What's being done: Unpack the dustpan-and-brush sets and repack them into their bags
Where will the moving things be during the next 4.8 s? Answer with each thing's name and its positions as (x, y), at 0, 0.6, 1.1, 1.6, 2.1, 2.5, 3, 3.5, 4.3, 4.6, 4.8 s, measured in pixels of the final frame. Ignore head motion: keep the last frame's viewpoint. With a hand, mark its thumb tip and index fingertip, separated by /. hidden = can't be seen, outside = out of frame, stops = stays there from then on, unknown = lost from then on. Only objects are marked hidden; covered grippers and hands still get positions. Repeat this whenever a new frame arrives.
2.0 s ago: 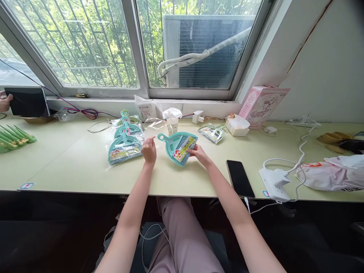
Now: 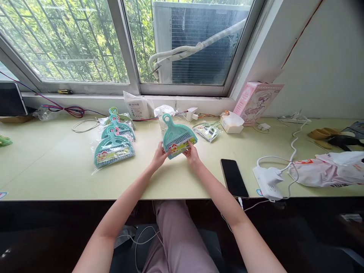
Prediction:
teal dustpan-and-brush set: (178, 139) (176, 137) (182, 134) (175, 139) (182, 135) (179, 134) (179, 130) (186, 130) (185, 131) stops
clear plastic bag: (173, 133) (172, 132) (178, 130) (171, 134) (180, 132) (177, 131) (178, 128) (184, 127) (184, 130) stops
left hand: (173, 149)/(168, 143) (171, 147)/(167, 142) (176, 152)/(178, 145) (170, 147)/(165, 141) (178, 151)/(177, 150) (178, 147)/(155, 135) (181, 142)/(184, 135) (184, 142)/(183, 135) (181, 140)/(180, 138) (178, 139)/(178, 138) (179, 139)/(177, 137)
right hand: (187, 140)/(185, 142) (181, 142)/(183, 142) (186, 141)/(188, 139) (179, 144)/(181, 143) (186, 141)/(189, 141) (183, 143)/(186, 141) (183, 143)/(184, 143) (189, 140)/(189, 141) (189, 140)/(190, 140) (186, 141)/(188, 138) (183, 142)/(187, 139)

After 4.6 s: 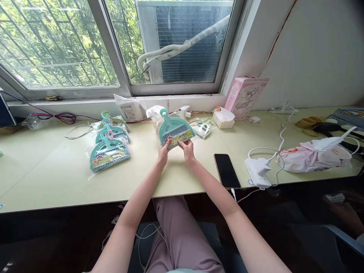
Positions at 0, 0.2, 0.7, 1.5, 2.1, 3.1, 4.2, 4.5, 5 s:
teal dustpan-and-brush set: (175, 130) (175, 130) (179, 131) (176, 133) (177, 134) (177, 141) (183, 145) (181, 145) (177, 145)
clear plastic bag: (174, 129) (174, 130) (179, 131) (176, 134) (177, 137) (177, 143) (183, 148) (181, 148) (177, 148)
left hand: (171, 138)/(171, 137) (172, 139)/(171, 137) (168, 137)/(175, 138) (176, 145)/(174, 141) (177, 146)/(176, 142) (171, 149)/(171, 146) (178, 155)/(178, 150) (177, 156)/(178, 149) (173, 152)/(173, 146)
right hand: (179, 140)/(181, 137) (177, 141)/(180, 137) (181, 141)/(186, 137) (177, 143)/(181, 139) (178, 143)/(181, 140) (189, 155)/(181, 152) (195, 149)/(193, 150) (193, 145)/(193, 146) (190, 149)/(195, 139)

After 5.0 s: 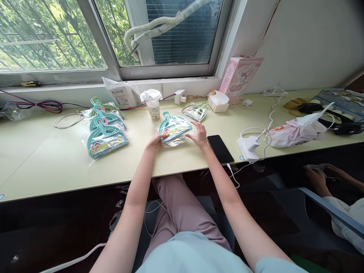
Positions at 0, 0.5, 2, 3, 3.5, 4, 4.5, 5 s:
teal dustpan-and-brush set: (174, 128) (173, 128) (180, 131) (173, 131) (103, 150) (105, 144) (107, 142) (106, 138)
clear plastic bag: (174, 131) (173, 131) (180, 133) (174, 133) (103, 152) (105, 146) (107, 144) (106, 140)
left hand: (170, 135)/(170, 130) (168, 134)/(167, 130) (174, 143)/(176, 133) (164, 134)/(163, 135) (89, 162)/(89, 162) (94, 156)/(94, 156) (109, 136)/(100, 128) (115, 125)/(107, 117)
right hand: (187, 131)/(191, 122) (189, 134)/(189, 122) (188, 133)/(188, 128) (183, 138)/(180, 136) (182, 138)/(177, 137) (181, 141)/(176, 139) (180, 141)/(176, 139) (184, 124)/(183, 116)

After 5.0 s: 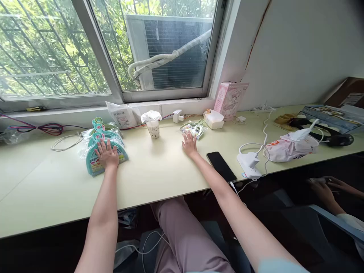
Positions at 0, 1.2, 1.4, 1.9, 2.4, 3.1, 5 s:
green dustpan: (193, 130) (176, 157) (167, 151) (157, 146) (152, 144) (168, 132) (164, 147)
green hand brush: (194, 131) (177, 159) (167, 154) (157, 147) (153, 145) (169, 134) (168, 147)
colorful label card: hidden (174, 164) (167, 161) (159, 154) (156, 150) (171, 138) (204, 143)
clear plastic bag: (193, 132) (175, 162) (167, 160) (157, 152) (152, 149) (133, 145) (127, 152)
left hand: (116, 147)/(109, 139) (169, 156)/(168, 155) (159, 155)/(160, 154) (149, 152)/(148, 149) (134, 145)/(140, 143) (108, 157)/(113, 150) (162, 154)/(161, 144)
right hand: (183, 142)/(182, 134) (182, 171)/(176, 174) (179, 173)/(176, 175) (166, 157)/(166, 156) (159, 148)/(162, 148) (175, 141)/(177, 141) (167, 145)/(168, 144)

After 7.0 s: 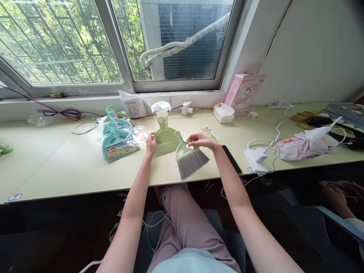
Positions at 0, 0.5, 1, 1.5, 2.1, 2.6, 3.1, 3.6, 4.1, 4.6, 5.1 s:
green dustpan: (166, 140) (170, 139) (172, 140) (172, 140) (165, 135) (166, 136) (170, 138) (169, 134) (171, 131) (175, 140) (171, 141)
green hand brush: (189, 157) (171, 141) (173, 143) (173, 143) (166, 137) (167, 139) (169, 139) (170, 136) (172, 132) (175, 140) (171, 142)
colorful label card: (212, 135) (212, 135) (212, 135) (212, 135) (198, 133) (193, 137) (173, 146) (173, 142) (177, 137) (179, 142) (176, 142)
clear plastic bag: (138, 137) (138, 137) (138, 137) (138, 137) (138, 137) (138, 137) (138, 137) (138, 137) (143, 136) (139, 138) (144, 129)
left hand: (157, 135)/(156, 135) (166, 137)/(166, 135) (167, 137)/(166, 134) (168, 138)/(167, 134) (159, 135)/(157, 134) (161, 136)/(158, 134) (161, 134)/(163, 136) (168, 139)/(162, 133) (161, 134)/(160, 134) (153, 141)/(153, 140) (153, 136)/(154, 134)
right hand: (187, 145)/(186, 143) (176, 132)/(176, 130) (175, 135)/(175, 136) (176, 133)/(176, 134) (199, 138)/(200, 134) (195, 136)/(195, 134) (175, 143)/(177, 143) (179, 133)/(182, 130) (174, 136)/(177, 135) (180, 142)/(181, 138) (175, 143)/(176, 139)

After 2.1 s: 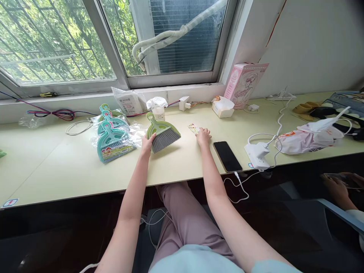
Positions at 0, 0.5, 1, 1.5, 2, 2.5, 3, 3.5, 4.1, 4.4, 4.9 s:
green dustpan: (162, 133) (162, 134) (166, 136) (166, 132) (168, 129) (173, 137) (168, 139) (167, 130) (165, 129) (172, 130) (170, 137)
green hand brush: (163, 135) (164, 136) (166, 137) (166, 134) (168, 130) (172, 138) (168, 139) (167, 131) (166, 130) (172, 131) (170, 138)
colorful label card: (196, 130) (190, 134) (169, 145) (168, 141) (173, 135) (176, 140) (172, 141) (171, 136) (169, 135) (175, 135) (174, 141)
clear plastic bag: (134, 136) (134, 136) (134, 136) (134, 136) (136, 136) (134, 137) (137, 128) (145, 121) (146, 116) (128, 123) (130, 123)
left hand: (156, 133)/(154, 132) (157, 134)/(155, 132) (157, 132)/(160, 133) (164, 138)/(159, 131) (157, 132)/(156, 132) (150, 140)/(149, 138) (149, 134)/(150, 132) (151, 133)/(140, 126) (149, 130)/(156, 128) (132, 132)/(137, 127) (134, 131)/(139, 127)
right hand: (197, 135)/(198, 130) (193, 133)/(193, 130) (172, 141)/(175, 141) (176, 130)/(179, 127) (171, 134)/(174, 132) (178, 140)/(178, 136) (173, 140)/(174, 137) (170, 135)/(173, 133) (169, 134)/(173, 134) (174, 134)/(177, 133) (174, 138)/(176, 135)

